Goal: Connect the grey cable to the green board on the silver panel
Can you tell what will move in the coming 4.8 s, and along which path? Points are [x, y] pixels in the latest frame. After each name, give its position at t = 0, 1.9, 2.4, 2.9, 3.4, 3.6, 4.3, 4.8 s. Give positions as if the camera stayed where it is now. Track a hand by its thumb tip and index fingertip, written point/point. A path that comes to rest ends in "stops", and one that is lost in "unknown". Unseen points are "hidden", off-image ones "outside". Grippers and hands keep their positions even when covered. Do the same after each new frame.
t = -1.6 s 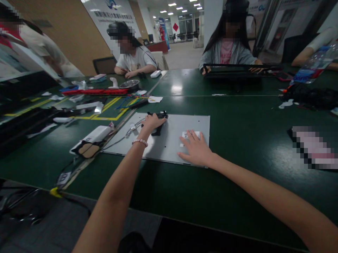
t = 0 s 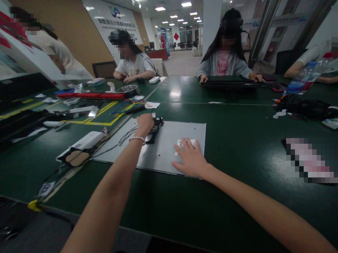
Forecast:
silver metal panel: [157, 145] [158, 150] [163, 154] [164, 156] [165, 156] [166, 157] [175, 157] [181, 159]
green circuit board in black bracket: [152, 126] [136, 140] stops
left hand: [150, 120]/[151, 120] [121, 130]/[118, 131] [125, 131]/[123, 136] [130, 134]/[121, 136] [128, 134]/[121, 138] [127, 134]/[122, 139] [129, 136]/[127, 140] [132, 136]/[130, 140]
right hand: [171, 163]/[175, 145] [206, 139]/[207, 129] [221, 144]/[219, 132] [221, 149]/[219, 135] [225, 147]/[221, 136] [228, 146]/[223, 135] [235, 144]/[231, 136] [237, 147]/[237, 137]

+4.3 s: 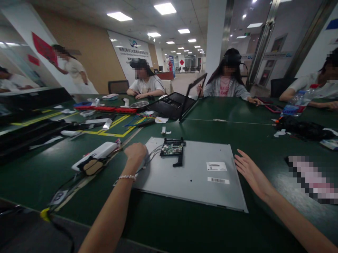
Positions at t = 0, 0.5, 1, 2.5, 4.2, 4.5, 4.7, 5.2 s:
silver metal panel: [184, 170] [190, 172] [198, 173] [205, 174] [227, 175] stops
left hand: [143, 147]/[140, 150] [146, 147]/[143, 151] [152, 147]/[148, 151] [159, 148]/[152, 150] [176, 150]/[168, 154] stops
right hand: [244, 157]/[239, 150] [246, 160]/[245, 151] [250, 165]/[250, 153] [258, 162]/[261, 151] [273, 163]/[278, 153] [261, 166]/[263, 154] [257, 168]/[257, 156] [250, 171]/[248, 160]

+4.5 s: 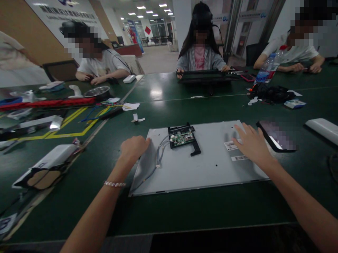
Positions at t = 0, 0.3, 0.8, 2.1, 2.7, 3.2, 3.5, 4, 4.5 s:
green circuit board in black bracket: [182, 137] [182, 137] [182, 137] [182, 137] [183, 137] [183, 134] [191, 138] [197, 143] [198, 145]
left hand: [151, 140]/[142, 146] [150, 139]/[142, 146] [152, 139]/[145, 146] [142, 125]/[139, 119] [180, 150]/[179, 125] [179, 150]/[176, 124] [185, 154]/[184, 126] [188, 159]/[188, 129] [190, 161]/[190, 131]
right hand: [234, 138]/[235, 126] [231, 141]/[231, 129] [225, 145]/[223, 134] [221, 150]/[219, 139] [222, 149]/[219, 139] [221, 148]/[218, 138] [222, 149]/[219, 139] [210, 152]/[206, 130] [209, 153]/[204, 132]

